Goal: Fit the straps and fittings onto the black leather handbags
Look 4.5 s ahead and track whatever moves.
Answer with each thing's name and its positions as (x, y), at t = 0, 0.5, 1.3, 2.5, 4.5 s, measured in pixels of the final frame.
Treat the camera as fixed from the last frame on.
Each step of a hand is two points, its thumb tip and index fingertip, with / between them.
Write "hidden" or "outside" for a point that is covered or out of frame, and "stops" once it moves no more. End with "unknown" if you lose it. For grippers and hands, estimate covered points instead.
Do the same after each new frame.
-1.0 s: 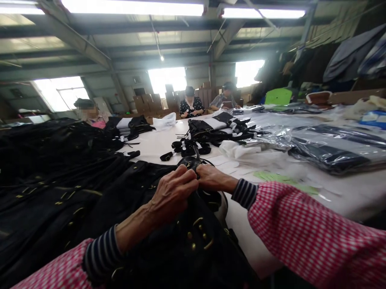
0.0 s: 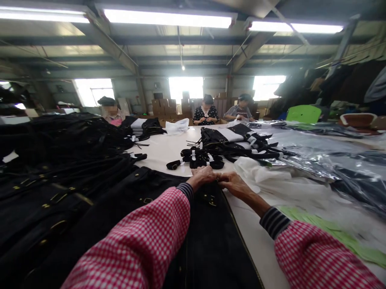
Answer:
black leather handbag: (175, 233) (172, 236) (163, 258) (140, 271) (169, 215)
right hand: (219, 185)/(216, 186) (232, 200)/(229, 203) (275, 244)/(269, 242) outside (249, 237)/(252, 243)

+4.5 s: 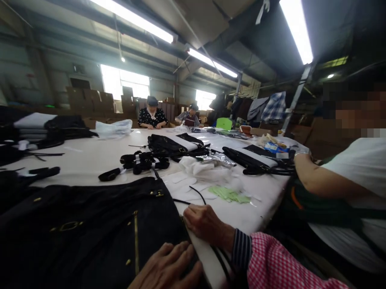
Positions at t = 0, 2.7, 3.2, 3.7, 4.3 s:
black leather handbag: (103, 233) (119, 222) (119, 222) (119, 222) hidden

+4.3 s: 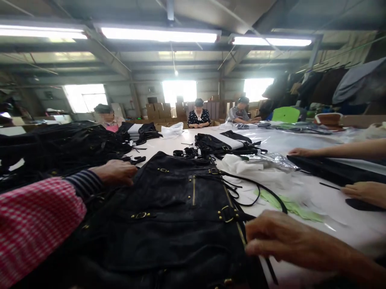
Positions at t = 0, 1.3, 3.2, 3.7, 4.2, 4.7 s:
black leather handbag: (172, 217) (171, 212) (184, 194) (184, 198) (184, 197) (179, 195)
left hand: (136, 182)/(133, 177) (150, 156)/(154, 159) unknown
right hand: (244, 235)/(257, 243) (207, 142)/(202, 145) (236, 209)/(235, 213) (236, 214)/(247, 222) (265, 202)/(267, 210) (267, 193)/(268, 196)

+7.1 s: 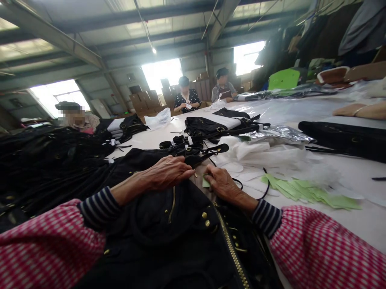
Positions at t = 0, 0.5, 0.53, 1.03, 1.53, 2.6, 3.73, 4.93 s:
black leather handbag: (166, 221) (166, 228) (166, 229) (168, 235) (168, 243) (168, 242) (167, 240) (163, 238)
left hand: (192, 172)/(185, 177) (198, 173)/(197, 170) (197, 173)/(196, 170) (193, 174)/(195, 169) (192, 175)/(192, 180) (195, 181)/(195, 181) (198, 181)/(192, 185) (184, 193)/(188, 193)
right hand: (208, 176)/(206, 178) (207, 175)/(206, 178) (207, 175)/(206, 178) (208, 174)/(204, 175) (206, 176)/(203, 175) (205, 176)/(203, 177) (196, 173)/(195, 175) (202, 183)/(196, 187)

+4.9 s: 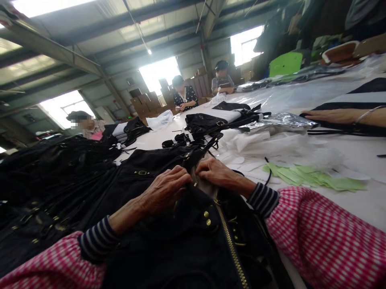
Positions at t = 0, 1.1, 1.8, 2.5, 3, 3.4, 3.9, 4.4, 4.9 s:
black leather handbag: (169, 229) (170, 228) (169, 219) (174, 215) (172, 207) (167, 204) (166, 202) (174, 213) (166, 214)
coiled black strap with white band: hidden hidden hidden hidden hidden hidden (182, 139) (217, 129) (234, 156)
left hand: (186, 187)/(190, 187) (183, 186)/(187, 178) (181, 183)/(187, 182) (186, 163)/(185, 164) (192, 166)/(195, 165) stops
right hand: (203, 177)/(197, 181) (194, 182)/(194, 182) (201, 160)/(197, 160) (200, 164)/(199, 165) (199, 164)/(197, 166) (190, 147)/(190, 151) (179, 143)/(180, 141) (209, 118)/(216, 122) (234, 151)/(235, 151)

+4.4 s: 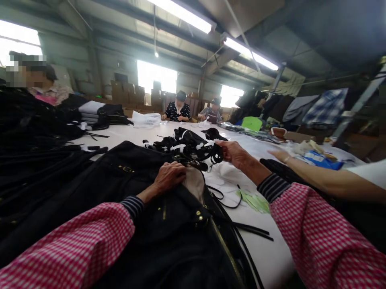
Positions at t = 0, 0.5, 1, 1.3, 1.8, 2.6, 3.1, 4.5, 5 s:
black leather handbag: (151, 221) (143, 220) (159, 207) (159, 207) (157, 209) (153, 215) (140, 227) (142, 223) (147, 227)
coiled black strap with white band: (216, 153) (220, 178) (221, 181) stops
right hand: (214, 142)/(217, 147) (222, 173)/(221, 173) (295, 183)/(293, 184) (278, 207)/(284, 215) (283, 218)/(300, 233) (272, 208)/(277, 214) (242, 217)/(249, 227) (240, 213)/(245, 219) (227, 194)/(228, 197)

